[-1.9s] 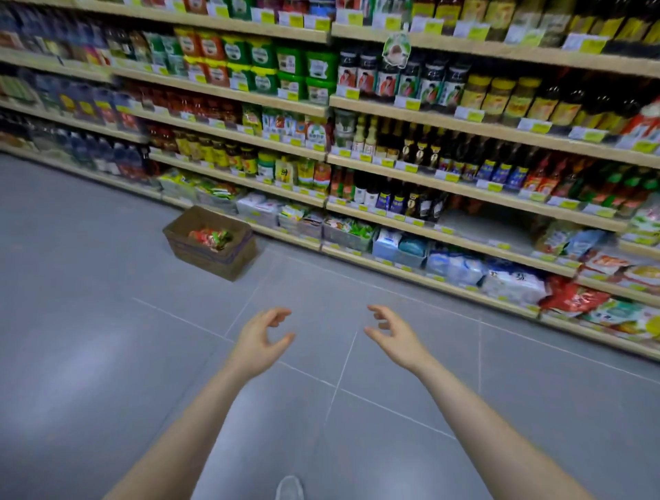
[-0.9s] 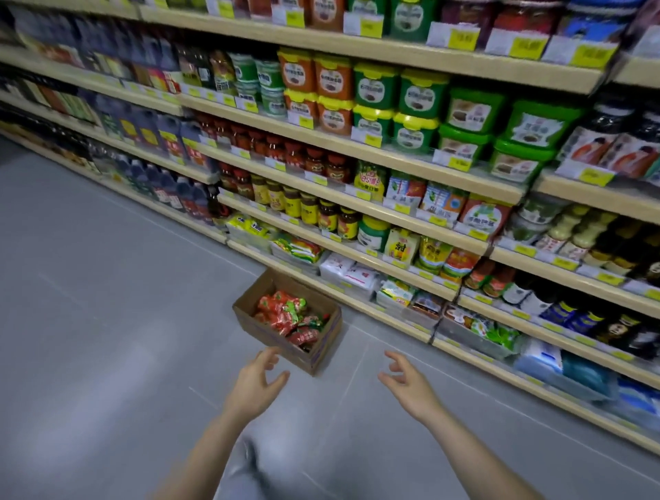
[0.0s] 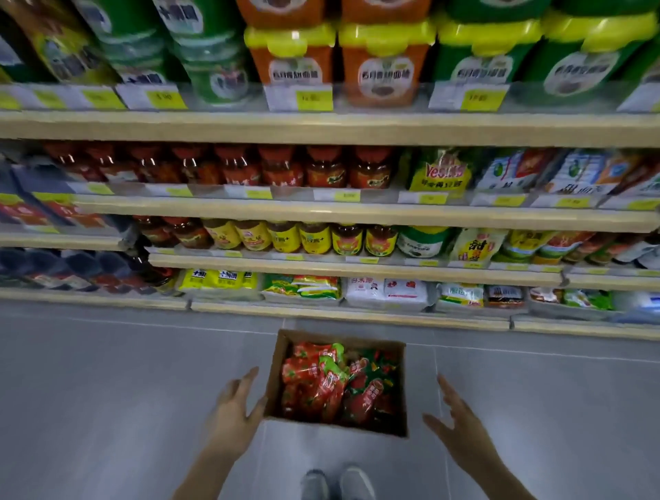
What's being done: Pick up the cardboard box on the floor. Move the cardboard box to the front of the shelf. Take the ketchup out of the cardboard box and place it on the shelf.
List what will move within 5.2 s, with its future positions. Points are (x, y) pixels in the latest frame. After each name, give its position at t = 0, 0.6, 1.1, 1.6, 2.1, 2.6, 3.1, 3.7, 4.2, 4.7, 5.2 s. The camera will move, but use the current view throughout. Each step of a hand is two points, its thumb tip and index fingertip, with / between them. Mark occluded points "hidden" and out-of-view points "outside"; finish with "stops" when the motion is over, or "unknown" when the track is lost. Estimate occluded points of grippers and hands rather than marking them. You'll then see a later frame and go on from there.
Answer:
brown cardboard box: (337, 382) (339, 387) (344, 390) (402, 446) (588, 494) outside outside outside outside outside outside
green ketchup pouch with red cap: (363, 400) (363, 400) (365, 405) (442, 487) outside outside outside outside outside outside outside
left hand: (262, 394)/(253, 364) (271, 380)/(265, 362) (267, 370)/(267, 351) (309, 406)/(314, 375) (510, 448)/(509, 411) outside outside outside outside outside outside
right hand: (422, 414)/(440, 374) (386, 397)/(397, 374) (419, 403)/(418, 375) (542, 496)/(537, 469) outside outside outside outside outside outside outside

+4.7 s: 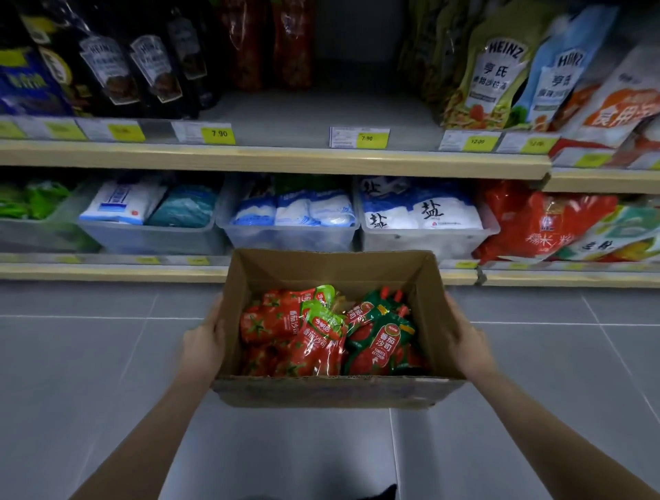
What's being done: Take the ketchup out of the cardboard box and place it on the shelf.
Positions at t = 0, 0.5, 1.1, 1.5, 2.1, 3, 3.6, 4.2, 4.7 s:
green ketchup pouch with red cap: (379, 347) (378, 343) (378, 343) (374, 348) (375, 285) (423, 179) (457, 90) (416, 73) (412, 67)
left hand: (218, 319)/(215, 293) (337, 282)/(346, 258) (344, 306)/(356, 288) (347, 304)/(356, 283) (379, 312)/(384, 283) (417, 222)/(416, 191) (340, 136)/(336, 111) (337, 147)/(338, 111) (337, 145)/(337, 110)
right hand: (444, 328)/(445, 289) (405, 301)/(403, 281) (392, 315)/(399, 298) (393, 313)/(394, 308) (392, 254)/(391, 248) (435, 150)/(441, 135) (426, 102)/(454, 78) (392, 84)/(431, 67) (394, 89)/(424, 63)

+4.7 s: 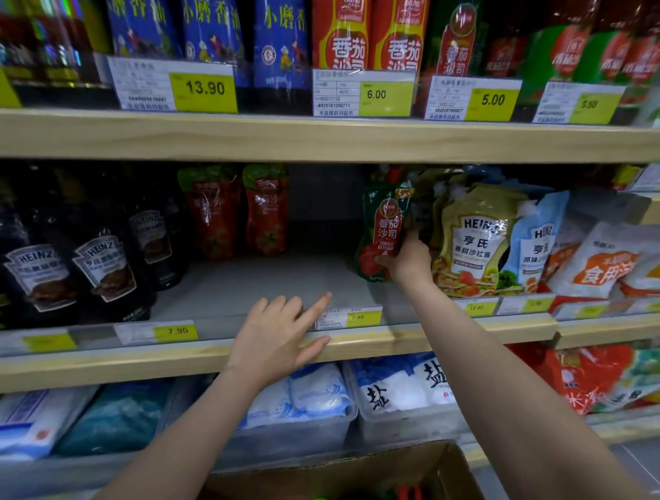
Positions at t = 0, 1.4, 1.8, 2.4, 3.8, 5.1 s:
green ketchup pouch with red cap: outside outside outside (436, 493) (405, 299) (397, 240)
left hand: (325, 331)/(321, 290) outside outside outside/(416, 457) (405, 341)/(392, 296) (399, 273)/(387, 239)
right hand: (375, 258)/(399, 233) outside/(488, 499) outside/(484, 497) (460, 497)/(463, 448) (478, 322)/(460, 304) (474, 311)/(462, 291)

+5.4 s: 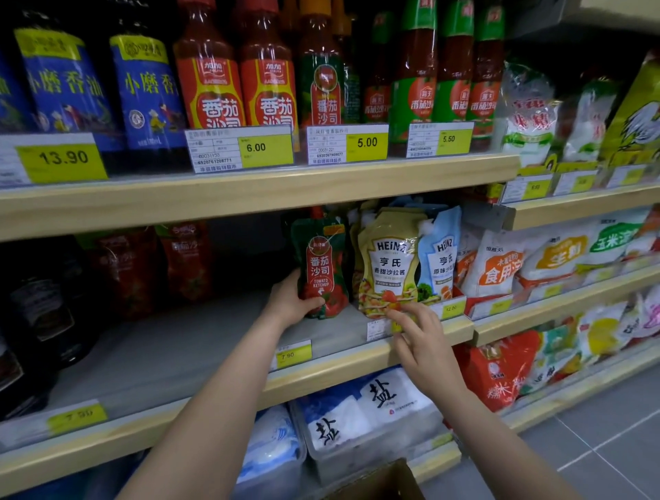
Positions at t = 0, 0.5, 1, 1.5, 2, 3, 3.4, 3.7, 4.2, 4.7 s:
green ketchup pouch with red cap: outside outside outside outside outside (401, 454) (363, 288) (345, 274) (345, 287) (345, 283)
left hand: (326, 299)/(312, 269) (329, 378)/(329, 359) outside outside outside (338, 452)/(322, 400) (268, 380)/(244, 357) stops
right hand: (398, 330)/(387, 312) (412, 380)/(401, 340) outside outside outside/(437, 498) (389, 455)/(395, 417) (353, 298)/(365, 267) (336, 284)/(348, 257) (342, 242)/(356, 229) (343, 259)/(350, 254)

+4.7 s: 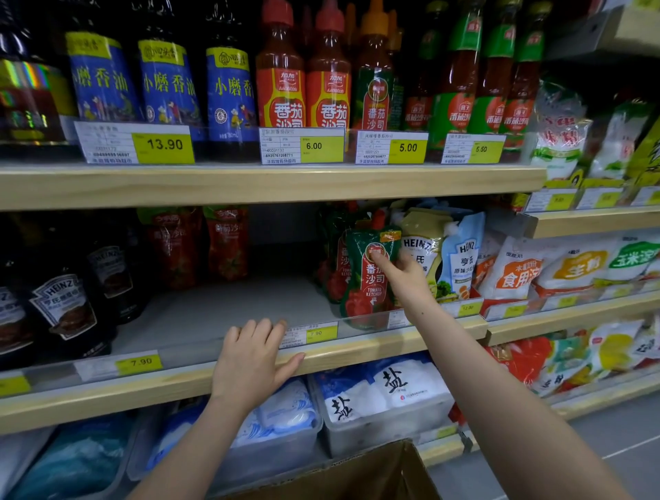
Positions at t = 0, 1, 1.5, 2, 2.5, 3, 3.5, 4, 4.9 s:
green ketchup pouch with red cap: outside outside outside outside outside (365, 429) (302, 269) (290, 268) (291, 259)
left hand: (299, 348)/(276, 328) outside/(377, 489) outside outside (386, 472)/(390, 479) (377, 483)/(356, 427) (314, 306)/(296, 279) (298, 298)/(284, 274) (294, 301)/(278, 283)
right hand: (373, 250)/(378, 247) outside/(434, 483) outside/(441, 481) outside/(447, 483) (412, 498)/(405, 476) (378, 380)/(373, 382) (394, 317)/(389, 301) (392, 316)/(385, 304) (389, 328)/(379, 305)

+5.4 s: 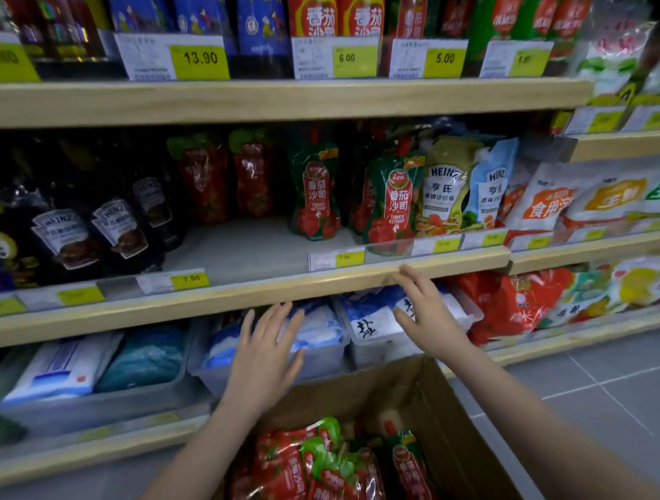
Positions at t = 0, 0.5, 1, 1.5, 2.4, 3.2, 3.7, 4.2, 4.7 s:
green ketchup pouch with red cap: (368, 474) (368, 474) (368, 474) (384, 499) (365, 366) (357, 299) (360, 282) (362, 261) (318, 191)
left hand: (300, 347)/(298, 312) (280, 438)/(263, 382) (279, 432)/(263, 381) (277, 434)/(264, 381) (377, 410)/(363, 364) (368, 338)/(355, 313) (377, 322)/(356, 298) (295, 298)/(281, 259) (245, 287)/(250, 248)
right hand: (392, 304)/(390, 270) (372, 416)/(374, 400) (368, 449)/(370, 431) (382, 445)/(377, 447) (378, 303)/(376, 304) (387, 318)/(385, 305) (393, 308)/(395, 310) (335, 275)/(365, 252) (304, 213)/(334, 193)

